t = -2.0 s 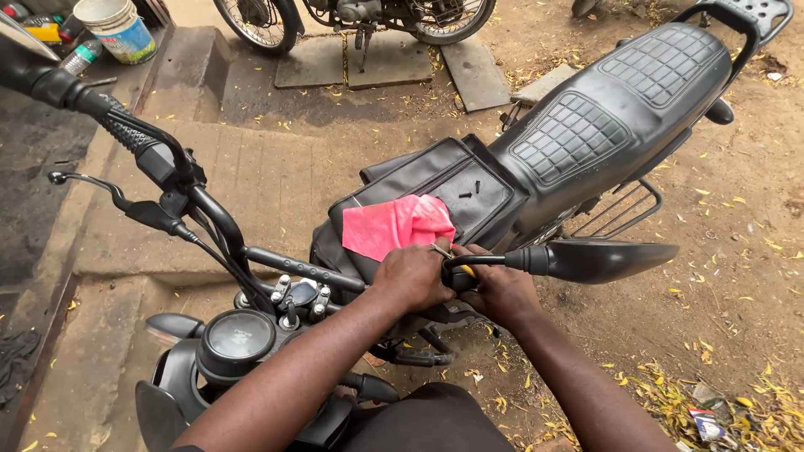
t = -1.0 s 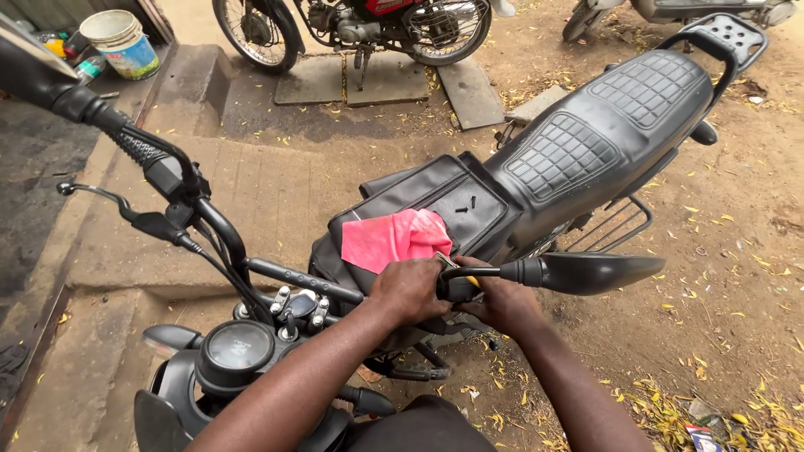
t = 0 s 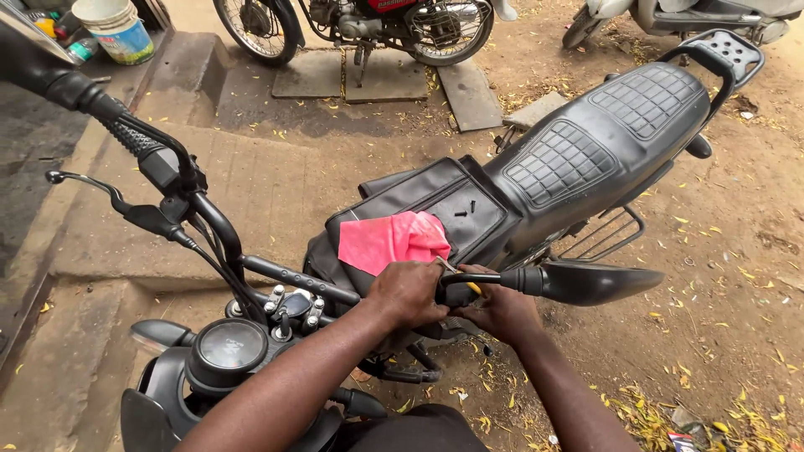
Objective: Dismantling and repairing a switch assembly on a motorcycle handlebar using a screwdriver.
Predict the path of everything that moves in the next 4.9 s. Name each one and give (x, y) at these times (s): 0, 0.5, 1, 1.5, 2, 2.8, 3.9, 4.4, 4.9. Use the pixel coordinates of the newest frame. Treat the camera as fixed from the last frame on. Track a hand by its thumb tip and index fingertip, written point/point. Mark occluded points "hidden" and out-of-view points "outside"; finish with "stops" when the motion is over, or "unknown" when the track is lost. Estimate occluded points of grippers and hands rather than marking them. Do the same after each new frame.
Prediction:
green-handled screwdriver with yellow shaft: (475, 288) (474, 287) (473, 287) (476, 285) (476, 291) (477, 287) (481, 303) (473, 287) (466, 231)
left hand: (442, 311)/(431, 275) (442, 310)/(429, 284) (445, 312)/(439, 280) (446, 312)/(437, 290) (448, 314)/(434, 294) (450, 312)/(428, 290) (446, 354)/(442, 360) (444, 307)/(430, 298) (460, 290)/(441, 290)
right hand: (459, 314)/(465, 267) (456, 312)/(463, 266) (457, 312)/(463, 264) (453, 316)/(457, 268) (456, 314)/(463, 264) (459, 310)/(465, 260) (456, 321)/(461, 272) (453, 313)/(451, 267) (459, 253)/(437, 246)

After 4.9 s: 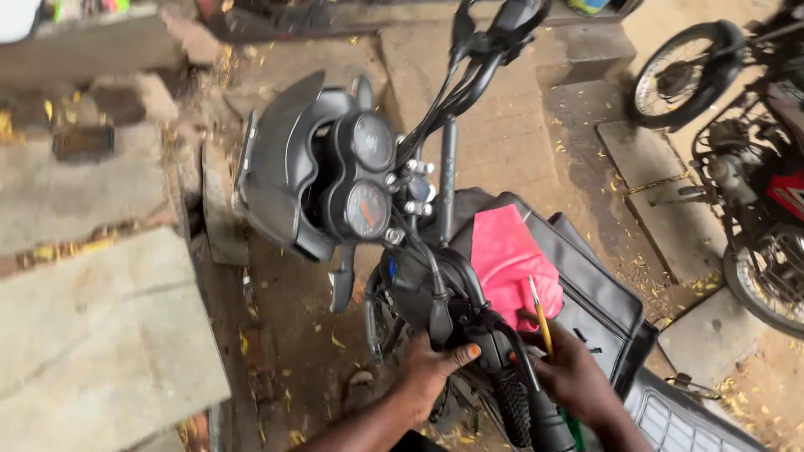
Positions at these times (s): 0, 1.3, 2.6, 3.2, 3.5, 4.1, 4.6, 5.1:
green-handled screwdriver with yellow shaft: (549, 349) (533, 315) (529, 320) (514, 330) (520, 346) (521, 342) (519, 339) (530, 341)
left hand: (476, 346)/(468, 327) (470, 343)/(452, 302) (470, 345)/(467, 325) (427, 310)/(475, 321) (475, 344)/(494, 353) (478, 341)/(490, 331) (474, 340)/(495, 323) (479, 340)/(491, 321)
right hand: (518, 344)/(518, 316) (497, 341)/(502, 328) (494, 346)/(492, 321) (467, 338)/(488, 320) (471, 350)/(497, 335) (472, 341)/(500, 335) (467, 342)/(492, 331) (491, 344)/(525, 336)

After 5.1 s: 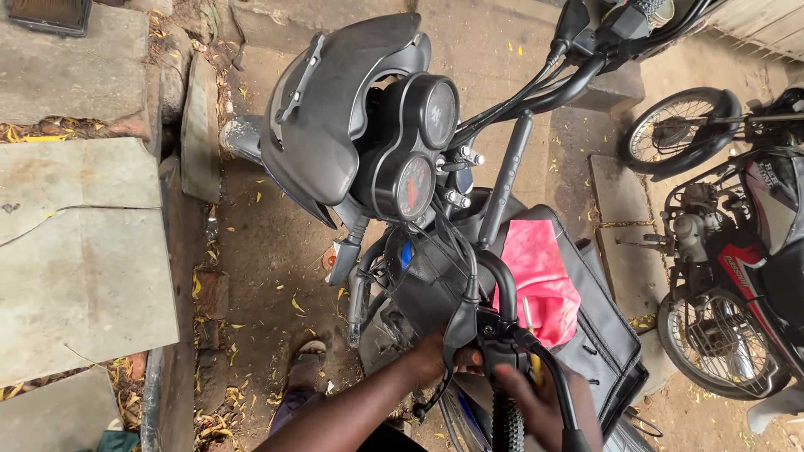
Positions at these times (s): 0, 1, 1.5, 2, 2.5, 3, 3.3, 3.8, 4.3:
green-handled screwdriver with yellow shaft: (536, 369) (552, 343) (542, 350) (548, 350) (553, 354) (544, 344) (551, 347) (559, 339) (558, 358)
left hand: (479, 356)/(489, 336) (505, 349)/(479, 333) (474, 350)/(460, 336) (486, 364)/(475, 348) (493, 359)/(477, 352) (475, 346)/(466, 329) (488, 352)/(480, 336) (501, 354)/(475, 334) (501, 364)/(470, 347)
right hand: (498, 366)/(528, 361) (519, 341)/(512, 333) (513, 363)/(501, 338) (520, 375)/(513, 344) (521, 377)/(511, 348) (508, 367)/(518, 339) (509, 362)/(517, 341) (510, 355)/(526, 350) (511, 372)/(512, 348)

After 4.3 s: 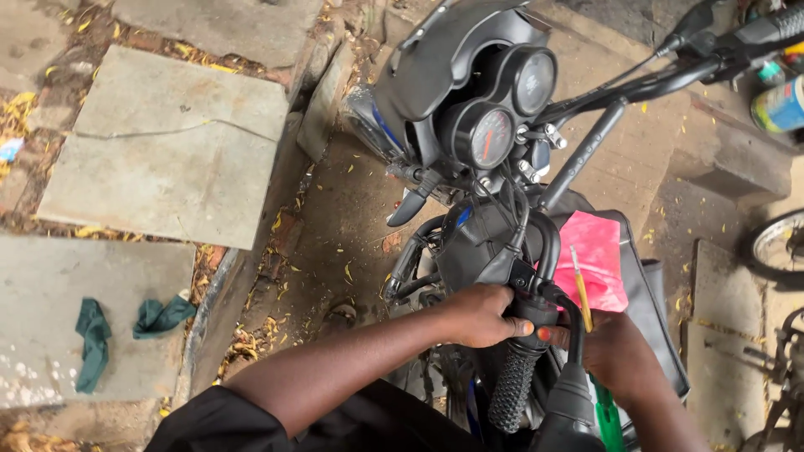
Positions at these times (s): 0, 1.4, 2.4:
green-handled screwdriver with yellow shaft: (592, 342) (571, 325) (602, 390)
left hand: (530, 332)/(505, 315) (530, 296)/(583, 292) (509, 306)/(540, 318)
right hand: (538, 339)/(546, 323) (534, 316)/(587, 331) (608, 377)/(610, 387)

